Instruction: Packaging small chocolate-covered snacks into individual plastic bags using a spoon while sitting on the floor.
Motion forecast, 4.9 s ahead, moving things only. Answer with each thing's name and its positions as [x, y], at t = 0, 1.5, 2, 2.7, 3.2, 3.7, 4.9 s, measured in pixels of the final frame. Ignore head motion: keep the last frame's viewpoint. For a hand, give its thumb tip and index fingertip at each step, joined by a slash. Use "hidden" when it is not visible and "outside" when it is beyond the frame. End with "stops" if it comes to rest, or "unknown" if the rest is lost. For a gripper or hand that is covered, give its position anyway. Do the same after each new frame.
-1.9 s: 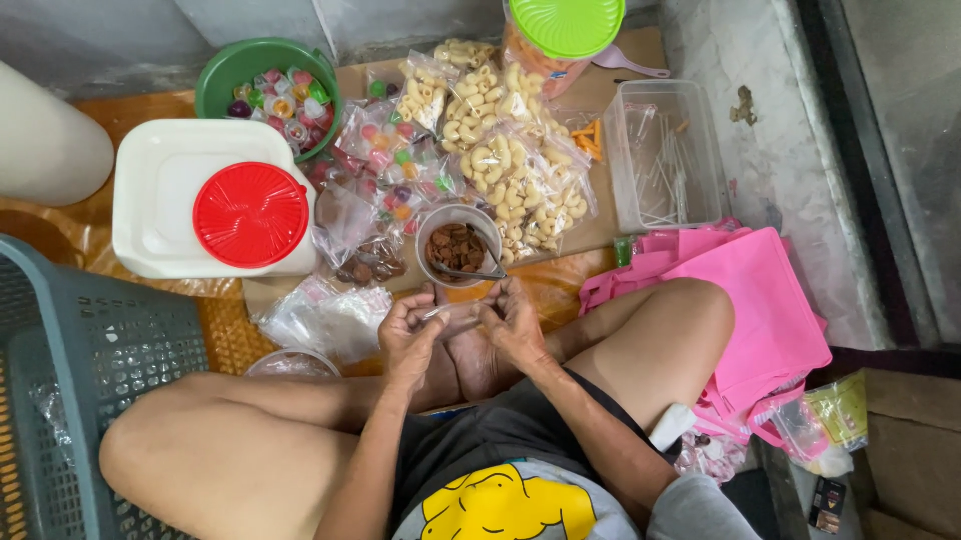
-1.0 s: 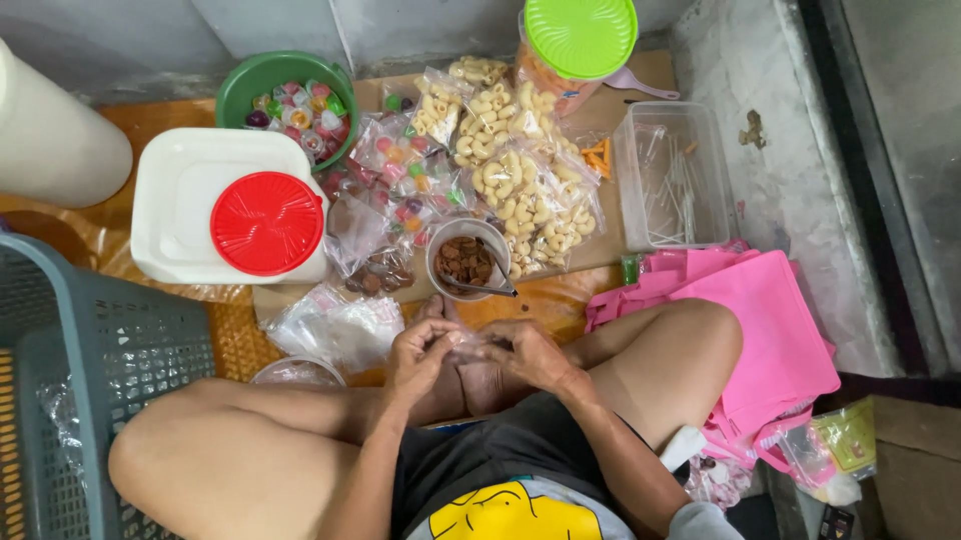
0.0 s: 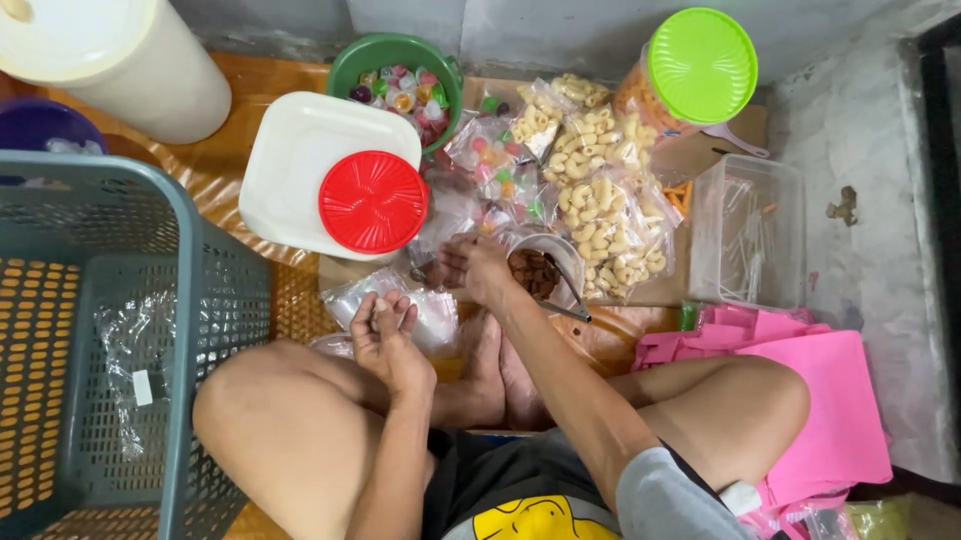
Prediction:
metal tongs: [562, 300] [562, 300] [562, 300] [562, 300] [556, 293] [563, 285] [589, 290]
small clear plastic bag: hidden [480, 347] [517, 348] [525, 353] [487, 343] [482, 338] [464, 328]
left hand: [378, 305]/[371, 297] [483, 322]/[465, 324] [525, 341]/[508, 344] [538, 325]/[527, 308] [478, 314]/[474, 313] [474, 304]/[473, 306] [445, 298]/[452, 300]
right hand: [452, 241]/[454, 239] [484, 344]/[483, 331] [528, 338]/[540, 332] [522, 349]/[530, 330] [567, 311]/[575, 300] [588, 302]/[587, 291] [630, 308]/[619, 287]

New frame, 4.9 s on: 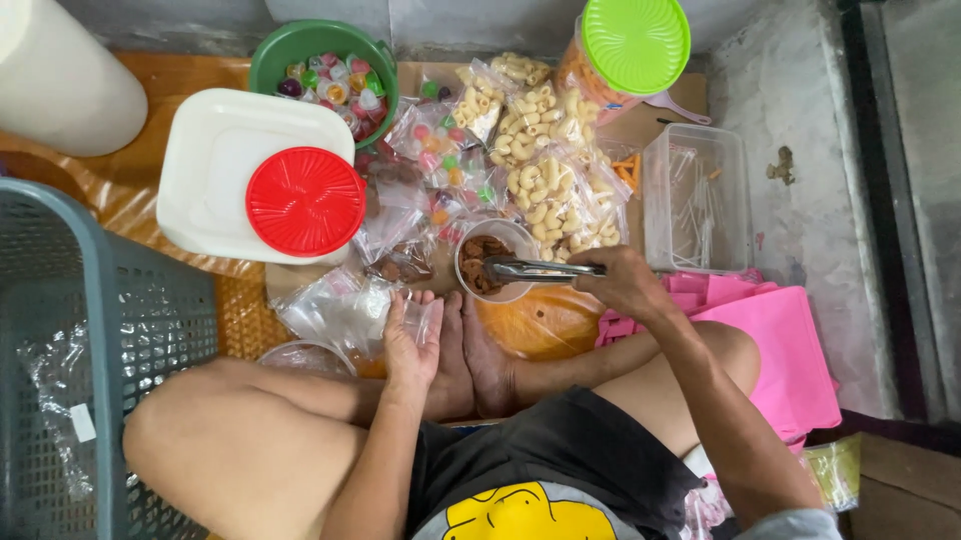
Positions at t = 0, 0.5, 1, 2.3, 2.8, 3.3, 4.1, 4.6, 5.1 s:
metal tongs: [541, 270] [517, 338] [468, 332] [480, 321] [480, 318] [440, 316] [485, 302] [528, 272] [504, 261]
small clear plastic bag: [419, 321] [423, 322] [358, 319] [382, 321] [368, 322] [363, 322] [370, 322] [398, 324] [406, 320]
brown chocolate snack piece: hidden hidden [407, 335] [407, 335] [407, 335] [410, 313] [434, 295] hidden hidden
left hand: [396, 292]/[405, 293] [387, 292]/[399, 285] [313, 300]/[331, 292] [338, 304]/[366, 301] [323, 303]/[350, 301] [318, 305]/[343, 305] [330, 301]/[354, 300] [363, 296]/[390, 299] [373, 293]/[396, 296]
right hand: [578, 285]/[567, 265] [555, 361]/[552, 344] [485, 354]/[479, 330] [517, 348]/[510, 324] [504, 344]/[495, 317] [442, 328]/[453, 315] [502, 332]/[503, 305] [551, 301]/[551, 274] [521, 285]/[518, 271]

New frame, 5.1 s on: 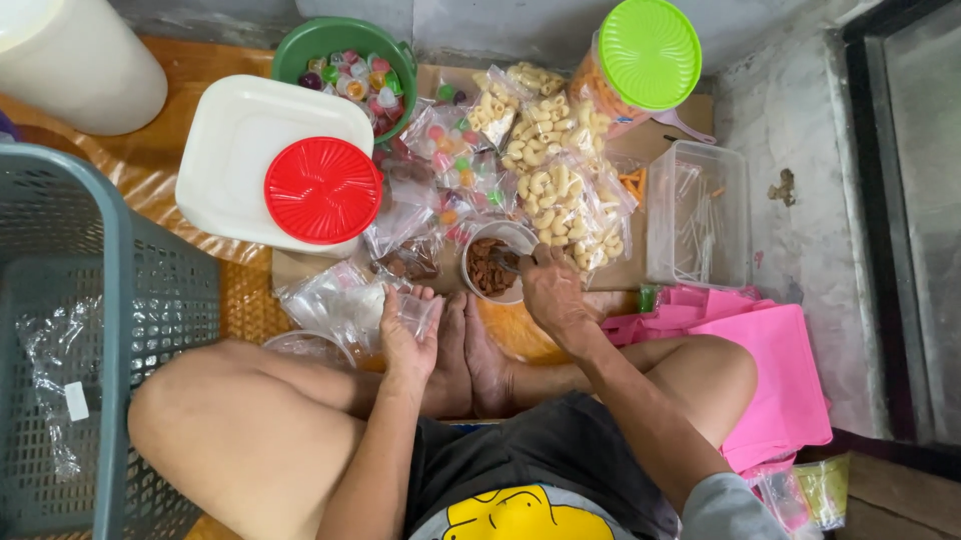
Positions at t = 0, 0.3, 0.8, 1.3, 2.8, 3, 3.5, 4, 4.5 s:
metal tongs: [514, 262] [506, 259] [546, 276] [500, 338] [531, 321] [552, 306] [521, 336] [520, 335] [527, 269]
small clear plastic bag: [416, 314] [415, 313] [415, 312] [413, 310] [420, 307] [429, 304] stops
left hand: [385, 285]/[407, 289] [385, 284]/[406, 289] [383, 285]/[407, 289] [375, 290]/[399, 289] [391, 287]/[404, 277] [410, 284]/[413, 281] [469, 304]/[458, 282] [464, 305]/[452, 287] [426, 286]/[424, 271]
right hand: [531, 286]/[529, 272] [528, 280]/[526, 270] [574, 301]/[575, 283] [537, 361]/[533, 347] [548, 351]/[558, 333] [565, 334]/[576, 317] [534, 371]/[538, 345] [533, 368]/[534, 341] [556, 268]/[552, 268]

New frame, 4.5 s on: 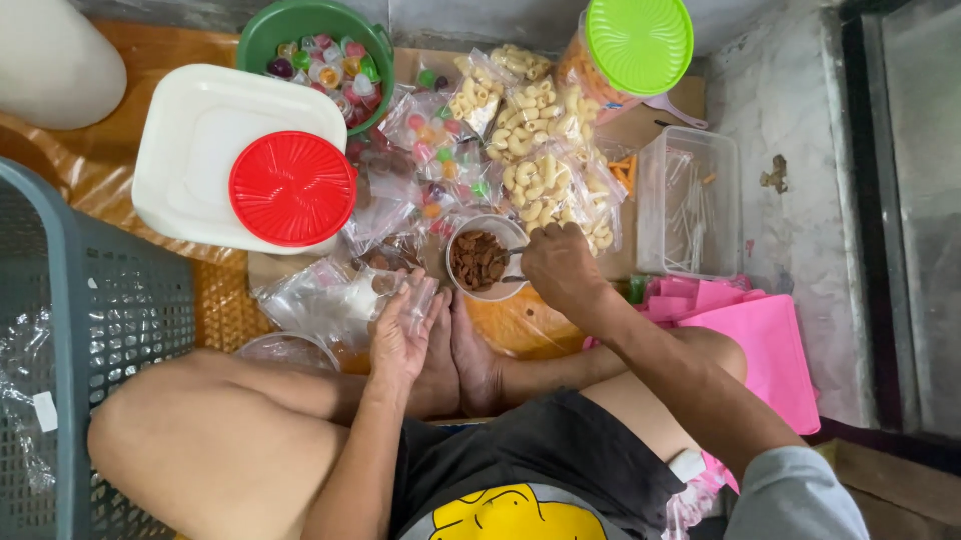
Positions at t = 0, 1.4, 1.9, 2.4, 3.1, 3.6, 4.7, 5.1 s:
metal tongs: [514, 266] [520, 303] [492, 348] [492, 339] [495, 267] [493, 270] [498, 266] [519, 267]
left hand: [407, 286]/[405, 270] [385, 278]/[392, 271] [388, 284]/[402, 285] [390, 288]/[404, 280] [383, 276]/[396, 275] stops
right hand: [543, 264]/[539, 264] [555, 327]/[554, 313] [520, 370]/[517, 358] [508, 369]/[513, 345] [515, 258]/[517, 262] [514, 260]/[517, 266] [519, 255]/[521, 262] [536, 283]/[542, 272]

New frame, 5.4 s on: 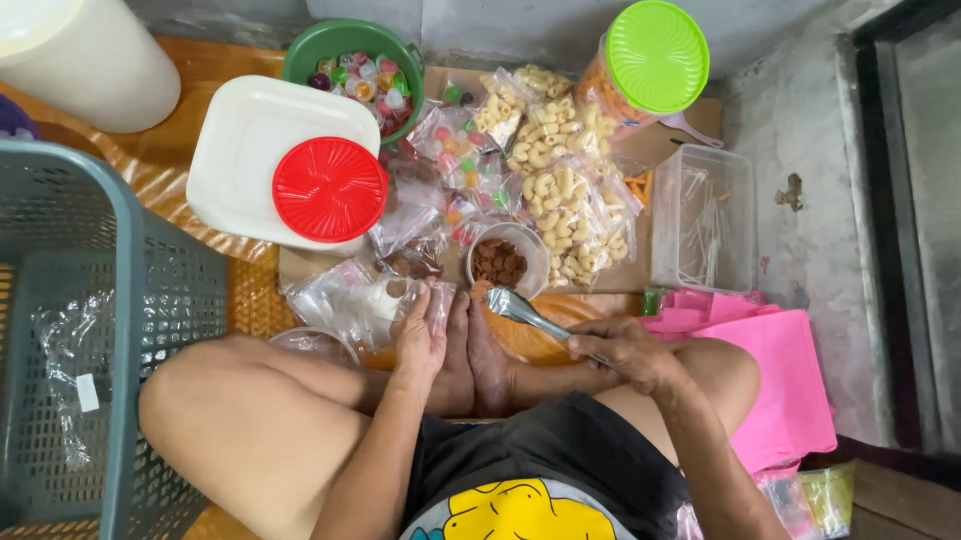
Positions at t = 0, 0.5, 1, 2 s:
metal tongs: [541, 322] [531, 354] [531, 358] [507, 343]
brown chocolate snack piece: [480, 291] [467, 316] [467, 317] hidden
left hand: [427, 283]/[427, 282] [444, 286]/[433, 286] [436, 293]/[425, 296] [456, 288]/[447, 291]
right hand: [568, 343]/[565, 333] [549, 372]/[546, 367] [547, 377]/[545, 369] [518, 363]/[518, 355]

